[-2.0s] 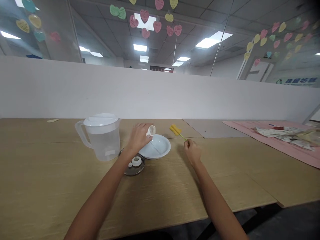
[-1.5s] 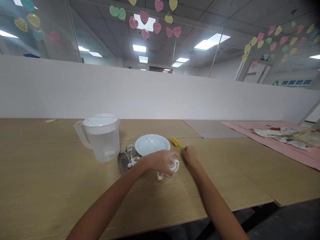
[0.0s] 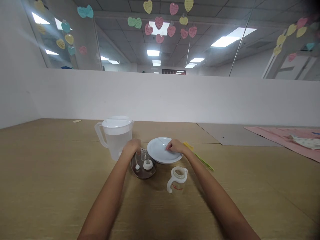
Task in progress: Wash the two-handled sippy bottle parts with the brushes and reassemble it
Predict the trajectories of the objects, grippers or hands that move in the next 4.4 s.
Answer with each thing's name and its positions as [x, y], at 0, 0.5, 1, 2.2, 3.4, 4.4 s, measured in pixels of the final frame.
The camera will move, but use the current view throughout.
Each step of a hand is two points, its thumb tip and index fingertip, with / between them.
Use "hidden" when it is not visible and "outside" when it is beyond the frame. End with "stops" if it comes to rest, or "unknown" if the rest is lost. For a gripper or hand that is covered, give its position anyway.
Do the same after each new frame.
thin wire straw brush: [165, 148] [163, 111] [186, 110] [182, 119] [186, 122] [172, 143]
clear nipple with weighted straw: [137, 157] [153, 133] [166, 130] [175, 126] [164, 131] [164, 150]
left hand: [140, 154]/[140, 150] [151, 135]/[153, 131] [167, 137]/[163, 128] [176, 135]/[177, 140] [164, 135]/[163, 141] [166, 151]/[168, 153]
right hand: [170, 151]/[167, 151] [168, 127]/[168, 125] [170, 126]/[171, 126] [180, 118]/[176, 130] [210, 107]/[204, 116] [176, 139]/[176, 142]

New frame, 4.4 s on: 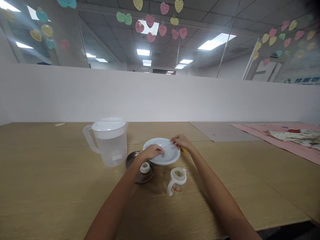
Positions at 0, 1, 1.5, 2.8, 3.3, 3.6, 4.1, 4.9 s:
clear bottle with two white handles: [178, 181] [178, 181] [168, 172] stops
clear nipple with weighted straw: [162, 153] [188, 131] [181, 137] hidden [158, 134] [165, 134] [174, 134] [167, 159]
white screw ring: [145, 168] [145, 168] [145, 168] [164, 140] [160, 137] [166, 136] [175, 139] [167, 165]
left hand: [162, 153]/[165, 155] [184, 180]/[179, 159] [168, 174]/[172, 165] [159, 139]/[160, 138] [152, 128]/[152, 128] [159, 133]/[160, 134] [162, 150]/[162, 139] [170, 176]/[165, 159]
right hand: [171, 140]/[171, 142] [181, 135]/[183, 133] [174, 141]/[176, 137] [157, 146]/[156, 140] [153, 142]/[154, 130] [158, 141]/[162, 133] [172, 146]/[171, 141] [171, 161]/[162, 162]

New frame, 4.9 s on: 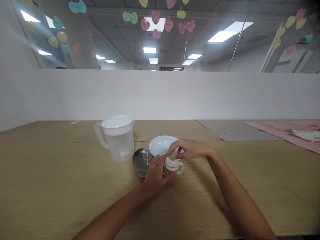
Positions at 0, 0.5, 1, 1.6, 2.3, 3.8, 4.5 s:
left hand: [175, 173]/[170, 156] [176, 173]/[172, 157] [175, 172]/[173, 162] [176, 173]/[170, 163] [176, 173]/[169, 160] [176, 172]/[170, 156] [148, 153]/[149, 147]
right hand: [176, 158]/[167, 159] [175, 157]/[167, 162] [180, 158]/[170, 166] [179, 159]/[170, 164] [178, 160]/[167, 159] [167, 155]/[163, 148] [171, 154]/[170, 155]

